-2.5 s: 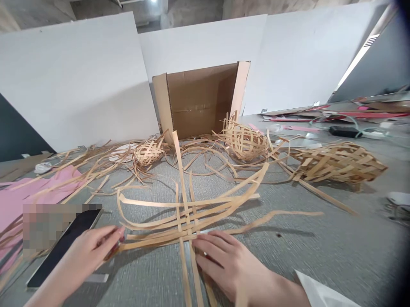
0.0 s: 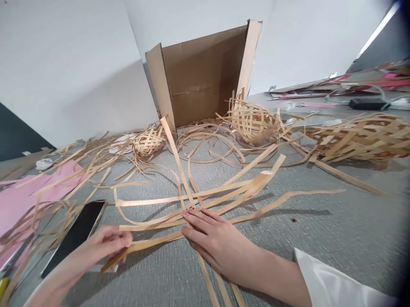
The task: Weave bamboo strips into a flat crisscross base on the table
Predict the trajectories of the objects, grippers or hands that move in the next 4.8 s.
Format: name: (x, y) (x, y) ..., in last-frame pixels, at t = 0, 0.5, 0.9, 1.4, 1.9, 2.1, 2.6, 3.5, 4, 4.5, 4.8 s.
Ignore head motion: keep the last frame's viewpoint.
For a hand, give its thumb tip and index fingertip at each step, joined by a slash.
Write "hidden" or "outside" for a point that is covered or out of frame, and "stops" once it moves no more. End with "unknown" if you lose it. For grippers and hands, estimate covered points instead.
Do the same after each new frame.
right hand: (193, 241)/(182, 234) (192, 241)/(184, 234) (193, 241)/(185, 234) (196, 244)/(183, 217) (206, 225)/(192, 215) (204, 227)/(189, 217) (192, 262)/(182, 223) stops

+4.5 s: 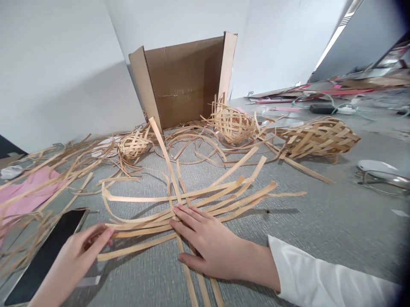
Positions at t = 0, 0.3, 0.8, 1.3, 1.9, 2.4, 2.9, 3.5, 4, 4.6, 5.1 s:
crisscross woven bamboo strip base: (180, 217) (180, 217) (180, 217) (180, 217) (179, 218) (178, 218) (182, 220) (188, 213) stops
left hand: (117, 229)/(113, 239) (121, 231)/(123, 228) (123, 224)/(123, 229) (125, 222)/(123, 227) (116, 226)/(116, 223) (99, 218)/(104, 217) (148, 253)/(157, 235) (190, 213)/(188, 194) (192, 213)/(190, 193) stops
right hand: (178, 261)/(170, 224) (179, 260)/(170, 224) (179, 261)/(170, 224) (179, 261)/(170, 224) (178, 262)/(168, 224) (178, 264)/(169, 225) (176, 262)/(169, 225) (216, 203)/(214, 193) (216, 190)/(210, 186) (220, 193)/(215, 196) (216, 202)/(214, 191)

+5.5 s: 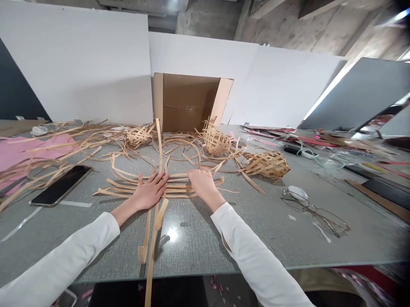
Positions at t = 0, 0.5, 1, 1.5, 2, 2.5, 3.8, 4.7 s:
left hand: (164, 186)/(171, 175) (165, 186)/(170, 175) (165, 187)/(170, 176) (157, 176)/(164, 171) (145, 195)/(154, 189) (147, 209)/(160, 191) (131, 183)/(124, 198) (148, 185)/(145, 199)
right hand: (187, 183)/(189, 176) (183, 183)/(183, 178) (176, 188)/(177, 181) (182, 180)/(172, 176) (164, 195)/(159, 187) (167, 203)/(163, 199) (176, 179)/(186, 193) (222, 140)/(215, 144)

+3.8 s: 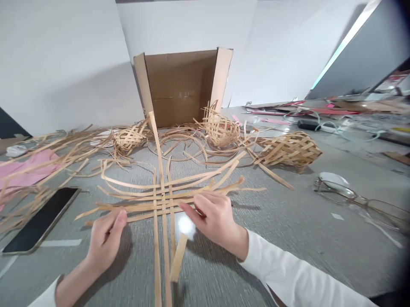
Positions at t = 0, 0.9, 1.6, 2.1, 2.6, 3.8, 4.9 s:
single curved bamboo strip: hidden hidden (214, 161) (263, 74) (267, 75) (230, 98) (237, 100)
left hand: (122, 212)/(116, 234) (145, 211)/(144, 229) unknown
right hand: (182, 202)/(198, 218) (237, 134)/(226, 141) (225, 161)/(220, 160) (262, 80)/(261, 67) (263, 80)/(275, 58) (225, 103)/(230, 105) (231, 104)/(234, 106)

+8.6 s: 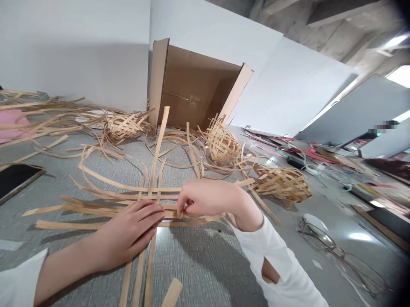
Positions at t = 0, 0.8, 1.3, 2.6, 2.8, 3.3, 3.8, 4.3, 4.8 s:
single curved bamboo strip: (195, 167) (192, 171) (190, 174) stops
left hand: (153, 228)/(168, 217) (153, 228)/(169, 216) (151, 230)/(172, 218) (173, 221)/(184, 213) (181, 217)/(188, 214) (181, 214)/(185, 213) (181, 217)/(186, 212) (175, 212)/(184, 211) (177, 215)/(185, 212)

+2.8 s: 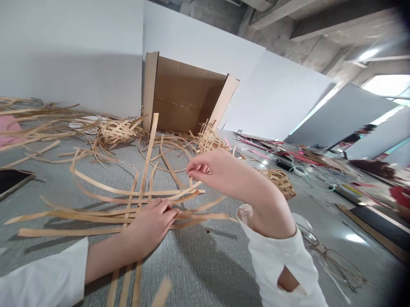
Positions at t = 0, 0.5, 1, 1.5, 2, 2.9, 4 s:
left hand: (171, 218)/(178, 215) (171, 215)/(175, 214) (171, 219)/(176, 213) (164, 214)/(174, 212) (166, 217)/(174, 213) (175, 223)/(183, 226) (166, 216)/(176, 227)
right hand: (194, 171)/(190, 180) (197, 175)/(193, 186) (198, 175)/(195, 186) (198, 172)/(195, 182) (202, 172)/(196, 181) (212, 167)/(209, 176) (207, 194)/(199, 205)

